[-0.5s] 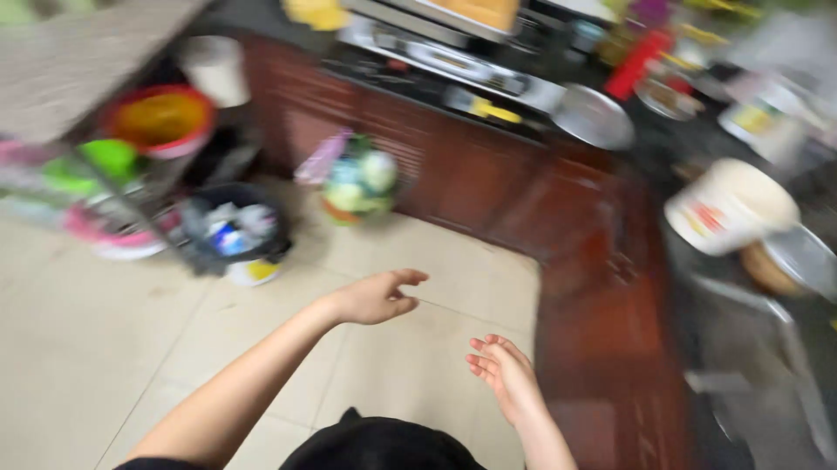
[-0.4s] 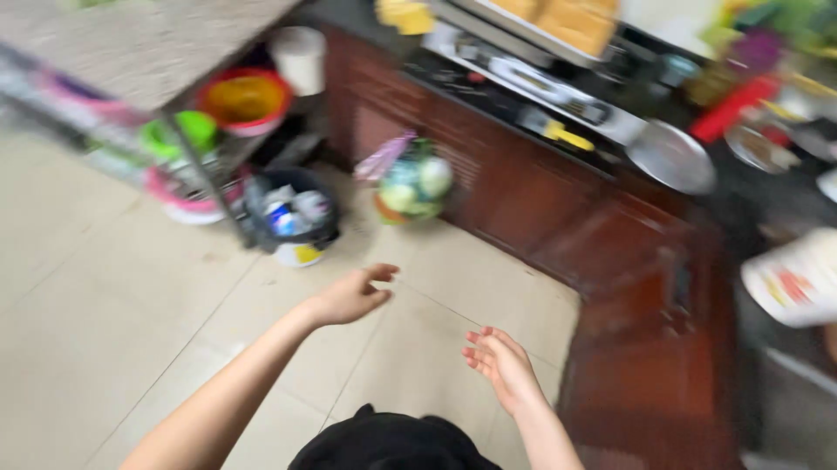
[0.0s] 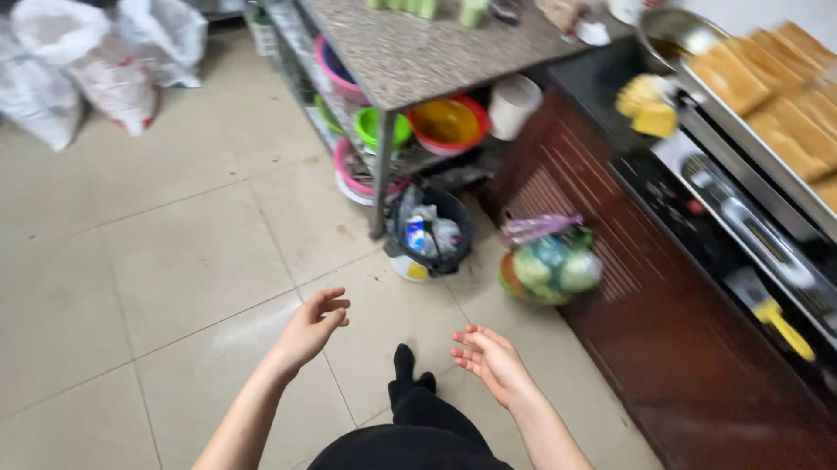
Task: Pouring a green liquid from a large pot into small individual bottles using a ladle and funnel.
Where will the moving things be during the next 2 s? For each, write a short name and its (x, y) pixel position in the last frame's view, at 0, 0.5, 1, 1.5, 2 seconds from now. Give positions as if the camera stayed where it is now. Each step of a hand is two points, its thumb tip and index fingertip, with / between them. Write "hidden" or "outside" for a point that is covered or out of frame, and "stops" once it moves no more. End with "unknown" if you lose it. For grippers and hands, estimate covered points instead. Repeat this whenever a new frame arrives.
left hand: (342, 310)/(344, 289) (318, 254)/(313, 240) (244, 209)/(239, 210) (212, 79)/(208, 76) (255, 9)/(248, 8)
right hand: (471, 335)/(467, 331) (430, 245)/(428, 244) (355, 185)/(354, 188) (327, 83)/(340, 86) (380, 42)/(424, 51)

